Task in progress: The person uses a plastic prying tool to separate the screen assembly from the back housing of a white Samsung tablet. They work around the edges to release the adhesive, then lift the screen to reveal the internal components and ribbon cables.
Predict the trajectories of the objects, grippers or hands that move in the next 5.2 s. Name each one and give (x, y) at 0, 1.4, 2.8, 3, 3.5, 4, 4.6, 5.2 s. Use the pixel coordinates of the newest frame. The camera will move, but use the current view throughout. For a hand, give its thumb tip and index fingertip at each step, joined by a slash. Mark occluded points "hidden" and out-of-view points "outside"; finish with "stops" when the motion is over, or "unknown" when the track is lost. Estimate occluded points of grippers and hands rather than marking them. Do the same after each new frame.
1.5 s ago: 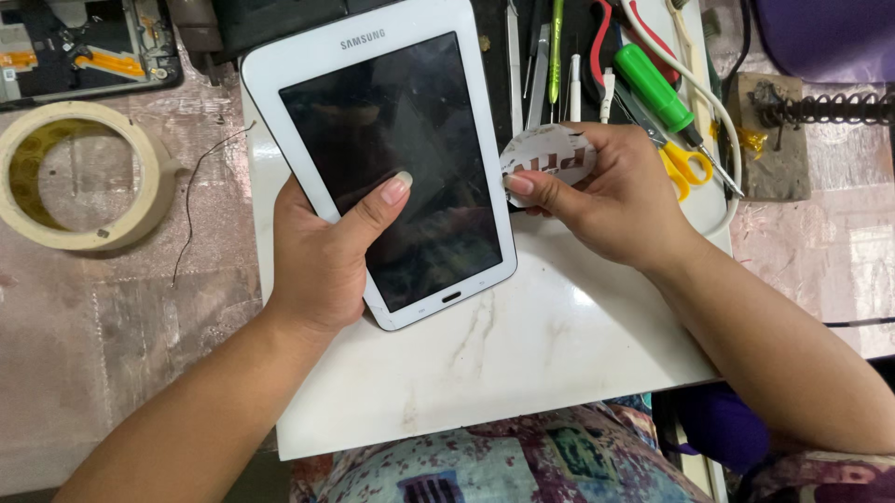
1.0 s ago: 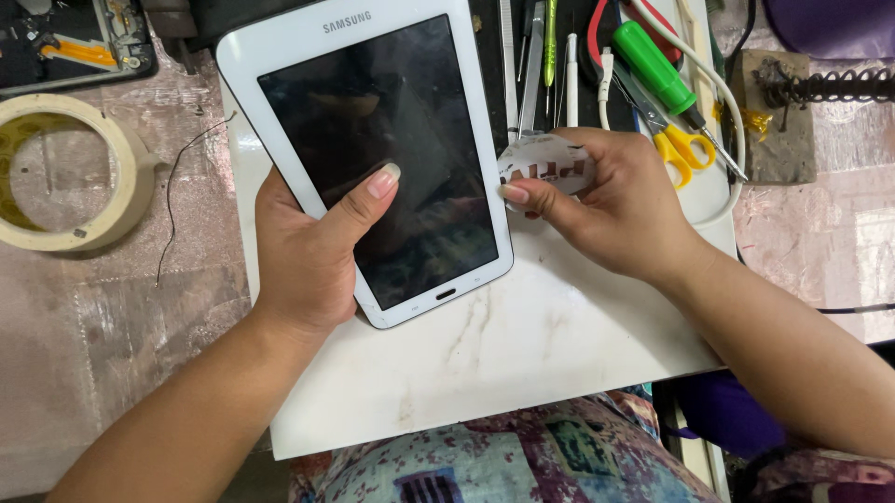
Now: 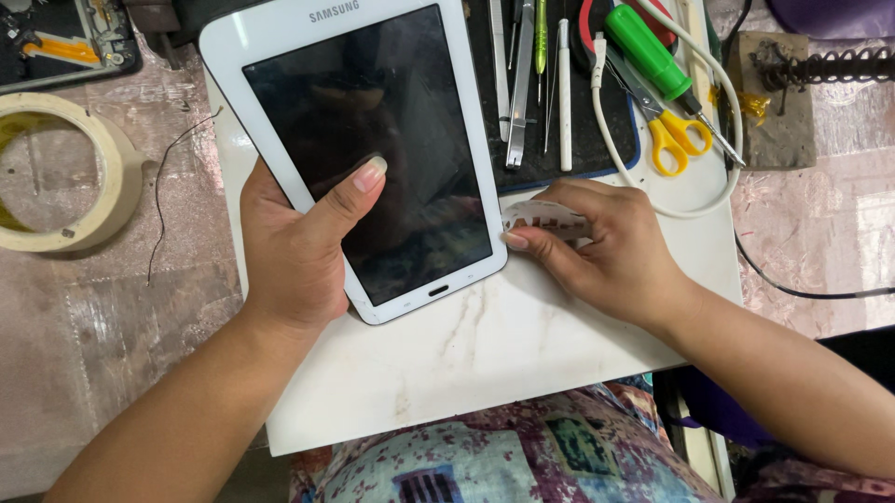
white Samsung tablet: (366, 151) (313, 137) (326, 130) (318, 139) (367, 104) (493, 197) (506, 256) (493, 261)
round white plastic prying tool: (545, 221) (563, 220) (589, 297) (578, 327) (641, 217) (713, 173) (743, 233) (715, 251)
left hand: (375, 173)/(360, 125) (314, 166)/(283, 111) (306, 162)/(287, 103) (297, 189)/(263, 73) (342, 161)/(269, 66) (321, 196)/(429, 173) (418, 220)/(432, 223) (417, 221)/(425, 224)
right hand: (514, 239)/(523, 224) (520, 227)/(536, 235) (535, 285)/(554, 272) (528, 312)/(557, 305) (593, 231)/(588, 216) (669, 182)/(657, 174) (689, 248)/(687, 242) (661, 261)/(673, 257)

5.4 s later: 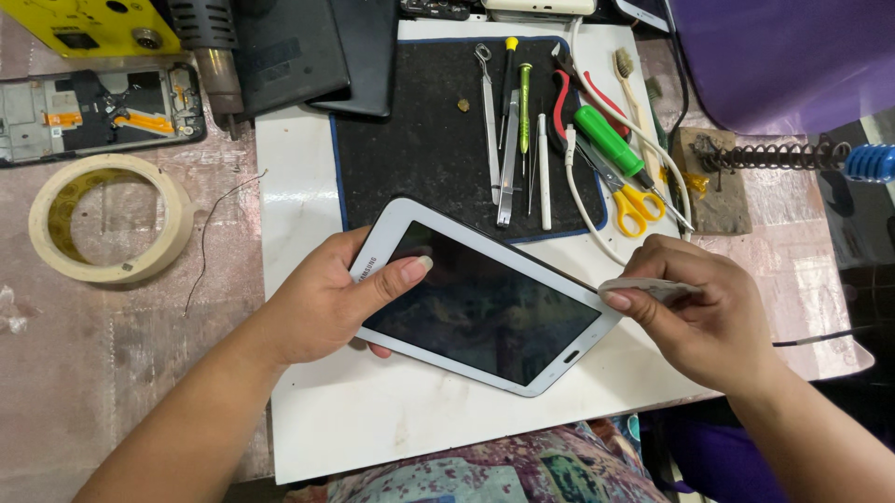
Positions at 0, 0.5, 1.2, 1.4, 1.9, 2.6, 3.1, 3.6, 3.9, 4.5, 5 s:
white Samsung tablet: (478, 302) (476, 305) (475, 317) (473, 314) (447, 349) (452, 363) (450, 364) (450, 369) (450, 370) (453, 368) (450, 362)
round white plastic prying tool: (652, 289) (637, 287) (617, 293) (609, 287) (581, 351) (571, 362) (563, 349) (547, 332) (544, 324) (547, 322) (569, 362)
left hand: (419, 264)/(422, 274) (422, 266)/(423, 277) (425, 269)/(425, 273) (426, 266)/(424, 267) (409, 258)/(419, 234) (414, 256)/(424, 253) (418, 261)/(425, 254) (418, 263)/(423, 249) (419, 263)/(426, 250) (419, 263)/(428, 247) (421, 269)/(438, 242)
right hand: (611, 299)/(619, 297) (602, 301)/(612, 301) (584, 308)/(599, 308) (578, 303)/(595, 301) (557, 354)/(571, 375) (549, 365)/(554, 377) (536, 350)/(548, 369) (519, 336)/(526, 348) (515, 330)/(526, 343) (526, 324)/(521, 342) (557, 366)/(560, 373)

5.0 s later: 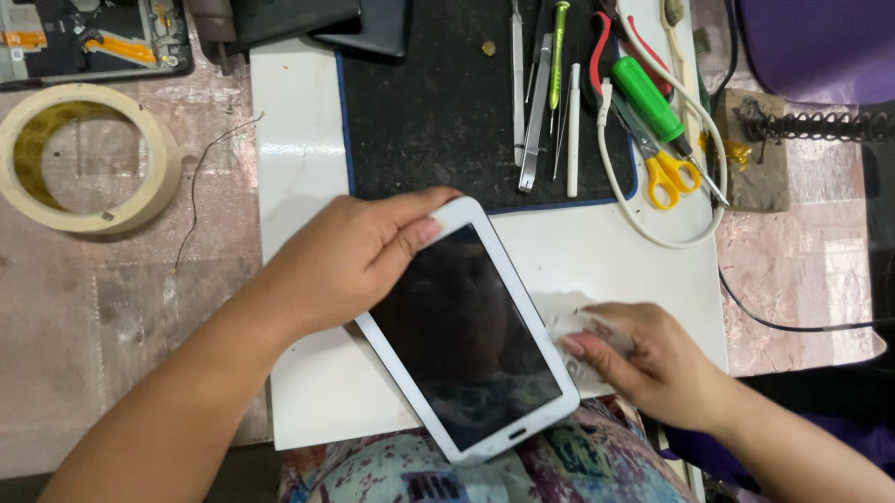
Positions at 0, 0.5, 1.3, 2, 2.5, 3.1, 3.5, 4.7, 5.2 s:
white Samsung tablet: (464, 333) (468, 329) (582, 316) (517, 323) (524, 320) (511, 321) (530, 325) (548, 363) (563, 369)
round white plastic prying tool: (587, 338) (636, 360) (719, 311) (659, 292) (679, 293) (778, 292) (739, 302) (706, 381) (703, 388)
left hand: (440, 228)/(459, 197) (429, 222)/(442, 200) (505, 268)/(511, 224) (413, 244)/(428, 229) (436, 268)/(442, 254) (436, 281)/(450, 263) (471, 310)/(475, 273) (490, 400)/(504, 358) (515, 398)/(552, 326)
right hand: (575, 342)/(576, 348) (620, 371)/(616, 368) (674, 306)/(676, 288) (623, 293)/(621, 281) (637, 293)/(647, 274) (735, 277)/(766, 266) (709, 281)/(731, 277) (690, 357)/(709, 331) (686, 359)/(698, 337)

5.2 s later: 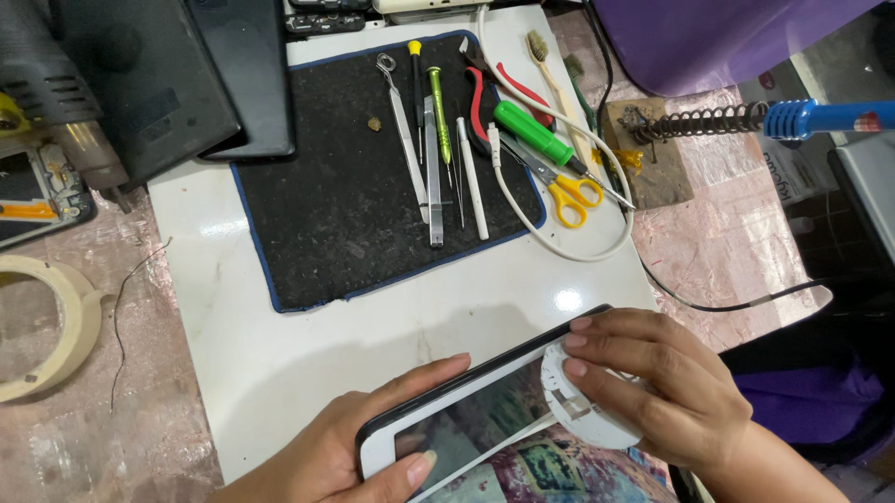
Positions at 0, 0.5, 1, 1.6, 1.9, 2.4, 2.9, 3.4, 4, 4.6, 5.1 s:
white Samsung tablet: (475, 408) (472, 417) (467, 427) (474, 435) (475, 448) (477, 443) (477, 448) (475, 455) (465, 455) (459, 454) (449, 454)
round white plastic prying tool: (587, 398) (583, 378) (562, 372) (567, 398) (564, 416) (560, 390) (558, 400) (545, 417) (505, 416) (510, 425) (484, 419)
left hand: (428, 450)/(465, 367) (421, 448)/(467, 361) (413, 444)/(459, 355) (432, 485)/(487, 375) (437, 491)/(495, 375) (425, 491)/(490, 376) (433, 486)/(495, 381) (436, 489)/(496, 383) (412, 481)/(489, 379) stops
right hand: (573, 373)/(571, 352) (564, 396)/(566, 331) (560, 406)/(541, 330) (551, 396)/(556, 350) (543, 401)/(552, 362) (559, 396)/(538, 356) (572, 408)/(533, 362) (547, 428)/(524, 372) (541, 408)/(495, 367) (499, 406)/(493, 370) (520, 420)/(467, 367)

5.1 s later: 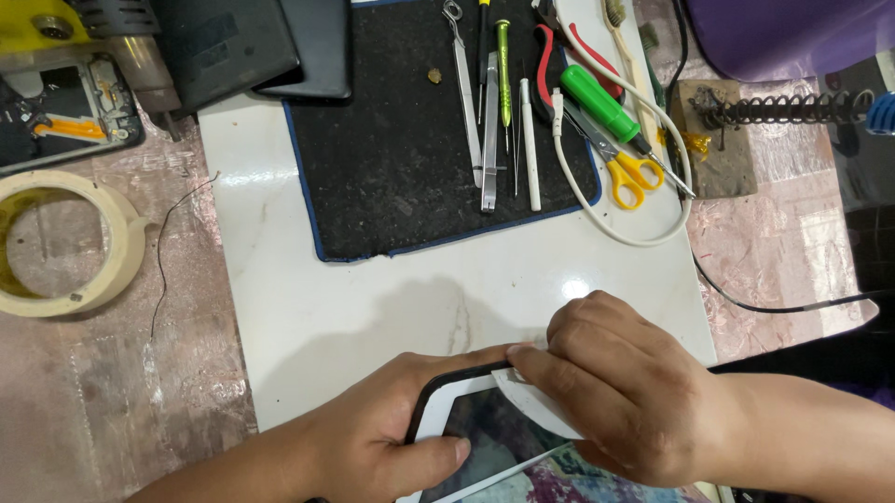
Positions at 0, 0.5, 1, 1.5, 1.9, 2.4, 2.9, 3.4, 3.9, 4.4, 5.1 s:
white Samsung tablet: (492, 433) (487, 439) (492, 440) (499, 433) (502, 434) (493, 442) (487, 448) (484, 457) (497, 411) (434, 361) (448, 375)
round white plastic prying tool: (534, 402) (521, 405) (538, 413) (569, 402) (587, 403) (551, 448) (532, 429) (502, 421) (548, 343) (557, 247) (573, 295)
left hand: (455, 451)/(532, 361) (448, 452)/(532, 364) (444, 460)/(530, 362) (441, 461)/(528, 363) (445, 456)/(537, 359) (447, 472)/(540, 366) (448, 464)/(541, 357) (454, 463)/(539, 367) (453, 421)/(481, 328) (394, 349)/(418, 199) (390, 353)/(460, 242)
right hand: (567, 408)/(526, 348) (543, 422)/(506, 354) (551, 414)/(513, 360) (564, 409)/(537, 375) (554, 395)/(576, 381) (516, 397)/(552, 400) (495, 403)/(519, 383) (497, 421)/(482, 384) (504, 373)/(510, 341) (503, 260)/(531, 241) (533, 288)/(547, 304)

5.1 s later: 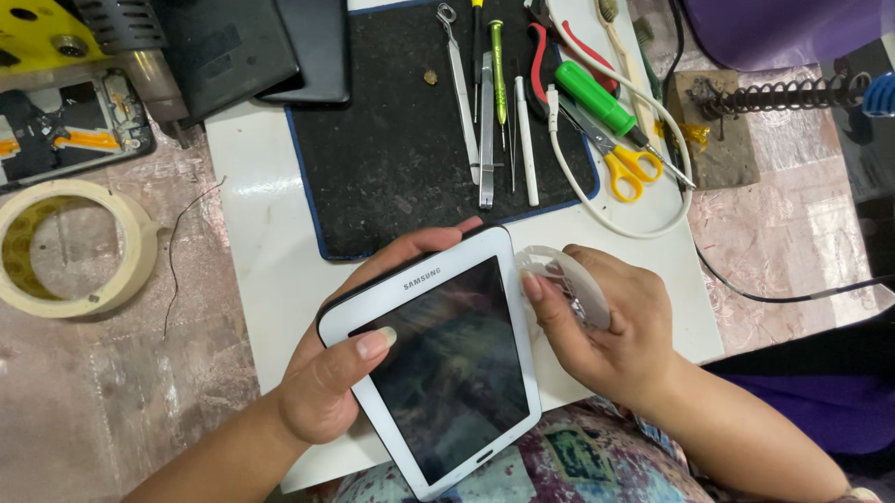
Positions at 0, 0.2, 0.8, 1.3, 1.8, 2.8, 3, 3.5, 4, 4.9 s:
white Samsung tablet: (442, 363) (445, 366) (446, 372) (438, 380) (437, 380) (447, 398) (451, 410) (456, 409) (448, 415) (475, 392)
round white plastic prying tool: (571, 285) (571, 284) (584, 273) (585, 286) (588, 284) (605, 316) (588, 344) (570, 331) (528, 345) (545, 302)
left hand: (382, 341)/(455, 235) (397, 344)/(465, 240) (390, 350)/(477, 249) (366, 354)/(480, 260) (388, 349)/(484, 261) (423, 383)/(509, 273) (445, 391)/(518, 286) (447, 379)/(504, 261) (447, 369)/(494, 252) (490, 392)/(527, 327)
right hand: (530, 280)/(545, 295) (535, 278)/(546, 296) (553, 277)/(549, 277) (561, 279)/(558, 277) (564, 282)/(559, 270) (571, 302)/(556, 258) (572, 337)/(543, 271) (541, 318)/(521, 281) (503, 369)/(480, 291) (549, 306)/(493, 275)

